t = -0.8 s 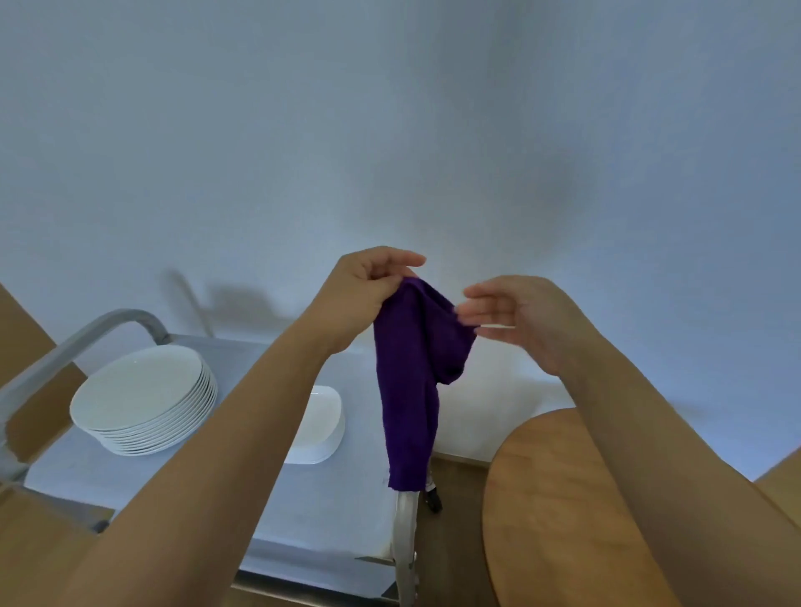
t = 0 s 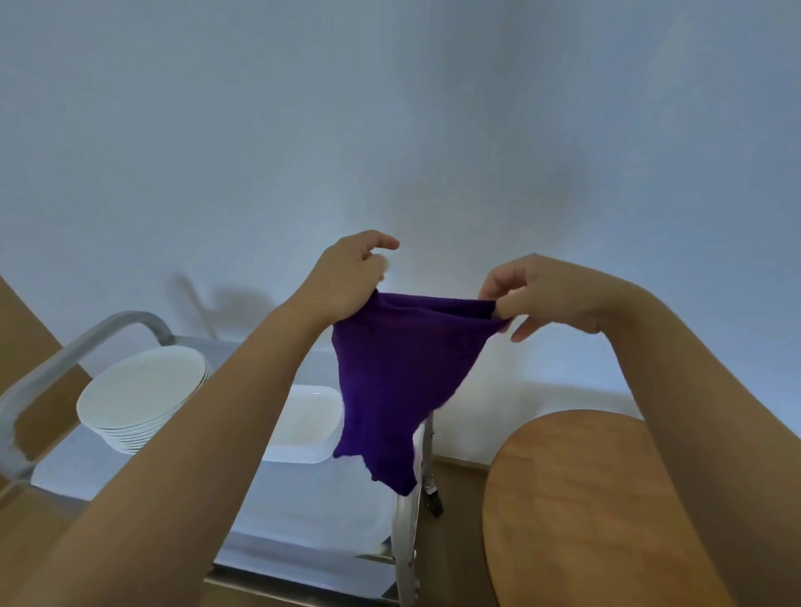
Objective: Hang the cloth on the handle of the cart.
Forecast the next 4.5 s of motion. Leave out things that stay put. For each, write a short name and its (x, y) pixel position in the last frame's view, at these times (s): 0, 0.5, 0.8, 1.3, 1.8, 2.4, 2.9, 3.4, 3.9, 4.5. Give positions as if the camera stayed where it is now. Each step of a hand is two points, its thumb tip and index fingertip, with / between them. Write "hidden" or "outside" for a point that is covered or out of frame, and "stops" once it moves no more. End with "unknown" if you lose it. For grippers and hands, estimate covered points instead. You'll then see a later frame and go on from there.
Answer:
purple cloth: (400, 369) (461, 329) (436, 381) (447, 402) (417, 412) (417, 380) (429, 380) (449, 380) (448, 394) (416, 359)
left hand: (385, 256)/(404, 245) (468, 245)/(484, 261) (440, 220)/(446, 234) (388, 346)/(425, 395) (381, 341)/(385, 329) (363, 329)/(365, 326) (368, 366)/(388, 343) (431, 406)/(442, 404) (381, 413)/(388, 395) (347, 324)/(358, 295)
right hand: (492, 314)/(479, 316) (551, 232)/(478, 248) (453, 376)/(411, 353) (446, 346)/(431, 355) (450, 374)/(452, 378) (472, 338)/(469, 333) (463, 309)/(449, 278) (455, 314)/(430, 293) (479, 322)/(459, 298) (481, 333)/(474, 307)

